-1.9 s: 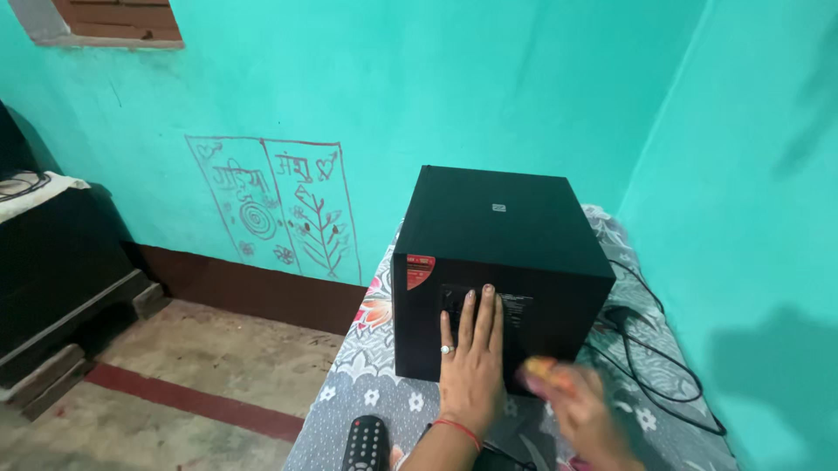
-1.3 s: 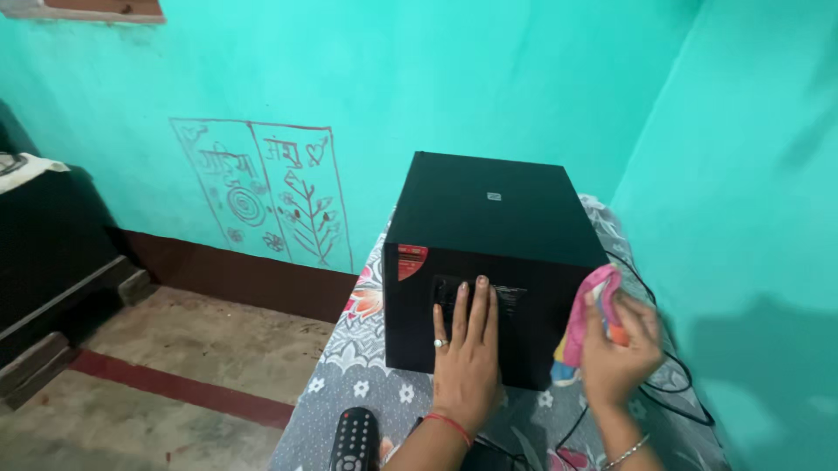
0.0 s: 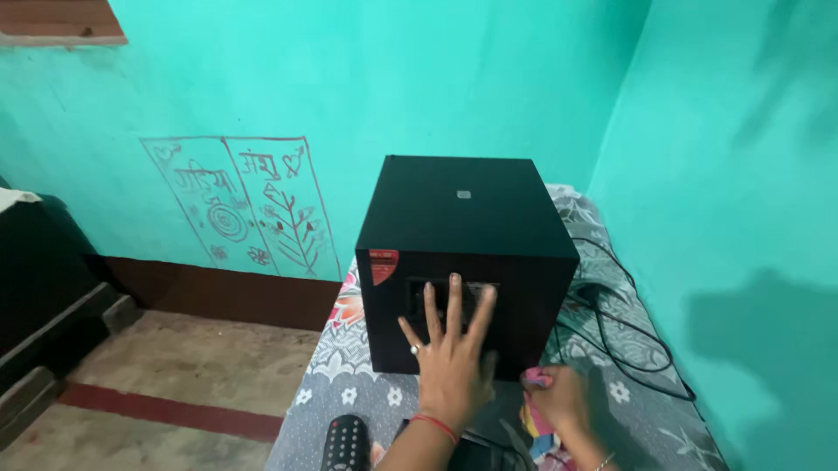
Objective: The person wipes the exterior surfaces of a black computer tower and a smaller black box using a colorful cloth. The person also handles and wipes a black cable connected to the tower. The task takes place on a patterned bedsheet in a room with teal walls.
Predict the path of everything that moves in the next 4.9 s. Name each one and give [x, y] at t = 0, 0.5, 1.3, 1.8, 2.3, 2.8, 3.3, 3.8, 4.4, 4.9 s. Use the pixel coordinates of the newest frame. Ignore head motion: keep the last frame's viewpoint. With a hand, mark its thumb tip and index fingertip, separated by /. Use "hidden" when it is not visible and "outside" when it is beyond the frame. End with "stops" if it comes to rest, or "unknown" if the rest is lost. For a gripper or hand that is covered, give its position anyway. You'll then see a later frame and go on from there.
colorful striped cloth: [537, 412] [541, 415] [555, 353] [558, 327] [593, 273] [565, 233] [553, 180] [558, 176] [557, 193] [569, 237]
left hand: [491, 363]/[490, 287] [500, 363]/[493, 281] [515, 276]/[511, 237] [524, 275]/[522, 239] [540, 232]/[531, 241] [554, 205]/[530, 190] [557, 206]/[529, 192] [549, 210]/[533, 195] [549, 208]/[533, 202] [545, 211]/[533, 208]
right hand: [526, 382]/[534, 374] [532, 396]/[537, 376] [558, 301]/[568, 289] [565, 317]/[574, 285] [592, 267]/[600, 239] [556, 261]/[552, 244] [548, 198]/[554, 165] [562, 198]/[557, 168] [564, 219]/[551, 186] [583, 266]/[561, 228]

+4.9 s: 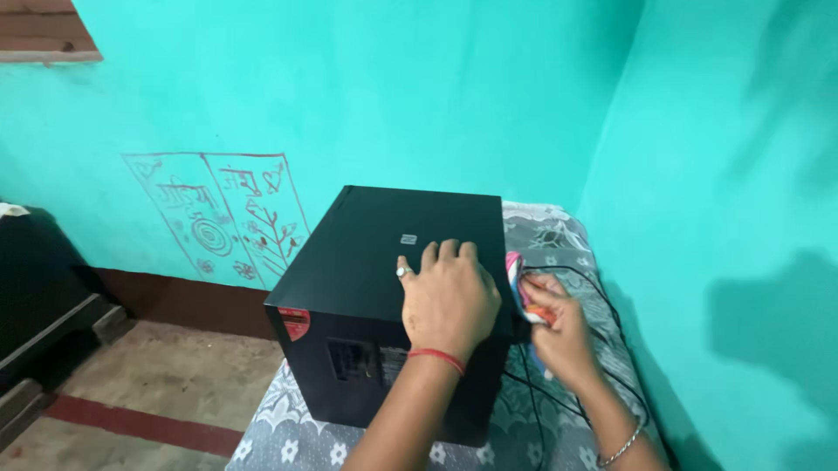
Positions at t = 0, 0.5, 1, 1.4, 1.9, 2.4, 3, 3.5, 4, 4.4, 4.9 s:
colorful striped cloth: [521, 290] [524, 346] [540, 263] [519, 228] [519, 216] [523, 265] [536, 355] [521, 370] [506, 408] [517, 377] [503, 402]
left hand: [479, 271]/[468, 265] [479, 271]/[470, 259] [482, 268]/[473, 261] [482, 268]/[473, 263] [488, 267]/[478, 263] [488, 267]/[480, 261] [493, 270]/[482, 273] [503, 309]/[502, 281] [496, 311]/[498, 282] stops
right hand: [535, 323]/[512, 280] [548, 375]/[519, 340] [545, 230]/[560, 229] [507, 227]/[505, 205] [519, 233]/[509, 206] [520, 267]/[501, 238] [525, 346]/[509, 307] [518, 363]/[514, 309] [505, 396]/[500, 366] [519, 353]/[517, 301] [505, 410]/[503, 376]

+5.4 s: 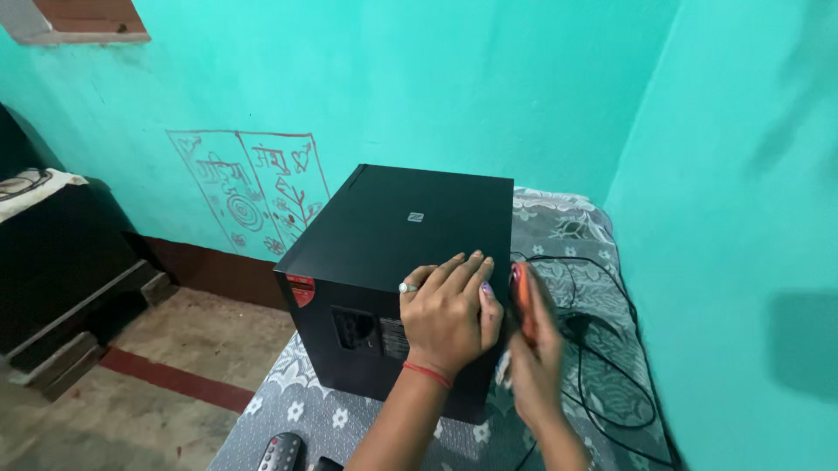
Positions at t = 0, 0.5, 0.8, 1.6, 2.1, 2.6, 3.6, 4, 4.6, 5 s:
colorful striped cloth: [520, 307] [504, 363] [495, 402] [494, 438] [502, 388] [534, 374] [541, 277] [535, 295] [548, 308] [571, 357]
right hand: [516, 327]/[527, 287] [499, 357]/[498, 332] [497, 372]/[499, 346] [501, 418]/[497, 397] [501, 364]/[489, 356] [529, 339]/[528, 326] [537, 272]/[523, 244] [527, 296]/[524, 290] [549, 293]/[534, 280] [558, 340]/[545, 323]

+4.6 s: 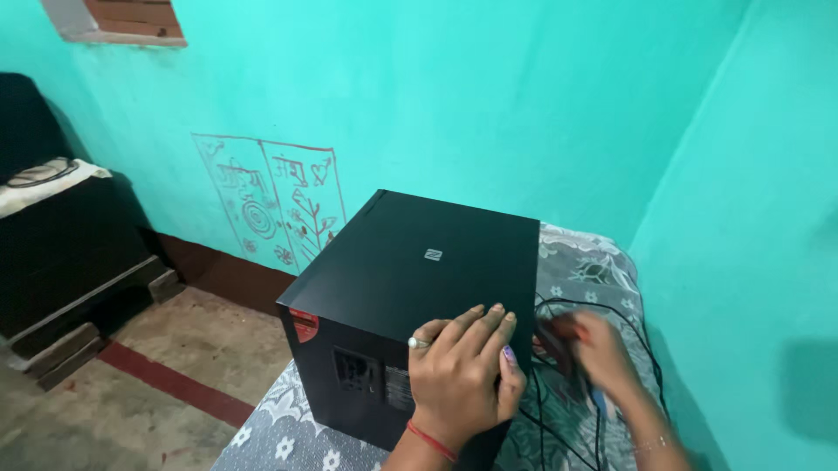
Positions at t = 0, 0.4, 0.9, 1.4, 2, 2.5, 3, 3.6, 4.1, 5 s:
colorful striped cloth: [563, 356] [584, 409] [544, 360] [535, 361] [531, 372] [542, 337] [540, 339] [543, 336] [538, 363] [590, 413]
right hand: [565, 339]/[549, 323] [571, 390]/[557, 368] [541, 356]/[534, 329] [524, 374]/[537, 375] [524, 381]/[524, 380] [541, 345]/[539, 321] [542, 328]/[534, 308] [523, 337]/[516, 326] [526, 367]/[516, 355] [598, 390]/[587, 368]

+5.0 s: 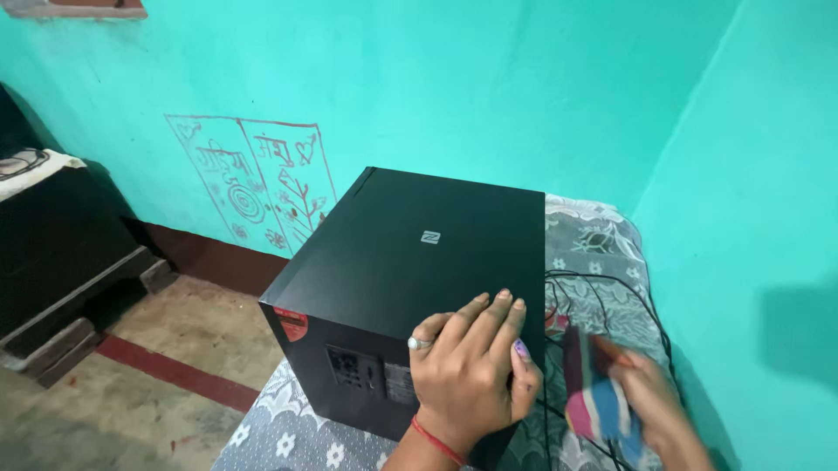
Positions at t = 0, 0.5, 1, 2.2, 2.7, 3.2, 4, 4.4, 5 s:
colorful striped cloth: [596, 392] [526, 457] [563, 410] [540, 420] outside [554, 470] outside outside outside
black power cable: [642, 327] [642, 327] [642, 327] [642, 327] [642, 327] [642, 327] [642, 327] [612, 414] [654, 430]
left hand: [519, 345]/[517, 302] [514, 349]/[515, 307] [514, 354]/[513, 312] [514, 354]/[512, 311] [513, 354]/[513, 311] [513, 358]/[511, 315] outside outside/[589, 460] [654, 469]/[659, 459]
right hand: [604, 370]/[591, 347] [528, 451]/[517, 425] [562, 401]/[576, 395] [518, 390]/[519, 353] [554, 439]/[563, 433] [547, 442]/[554, 439] outside outside outside

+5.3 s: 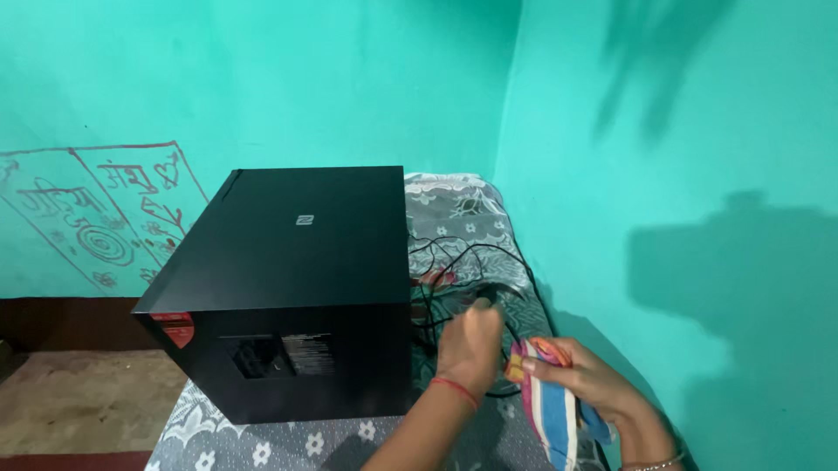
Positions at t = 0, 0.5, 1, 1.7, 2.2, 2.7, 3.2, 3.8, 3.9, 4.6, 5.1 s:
colorful striped cloth: [553, 399] [551, 391] [549, 382] [556, 374] [553, 369] [554, 369] [554, 363] [560, 353] [556, 355] stops
black power cable: [511, 334] [530, 330] [510, 311] [523, 285] [526, 291] [519, 287] [527, 275] [536, 268] [527, 268] [523, 272] [531, 275]
left hand: [489, 334]/[493, 330] [515, 335]/[515, 326] [485, 314]/[508, 288] [509, 324]/[517, 314] [491, 276]/[517, 260] [489, 269]/[501, 258] [500, 260]/[514, 250] [516, 261]/[530, 249] [495, 250]/[506, 243] [485, 264]/[493, 261] [505, 269]/[520, 262]
right hand: [527, 366]/[514, 368] [530, 342]/[523, 349] [528, 345]/[514, 346] [528, 338]/[526, 345] [531, 344]/[521, 351] [539, 337]/[526, 341] [550, 337]/[532, 321] [557, 326]/[541, 318] [550, 328]/[535, 324] [541, 333]/[526, 327] [543, 337]/[529, 336]

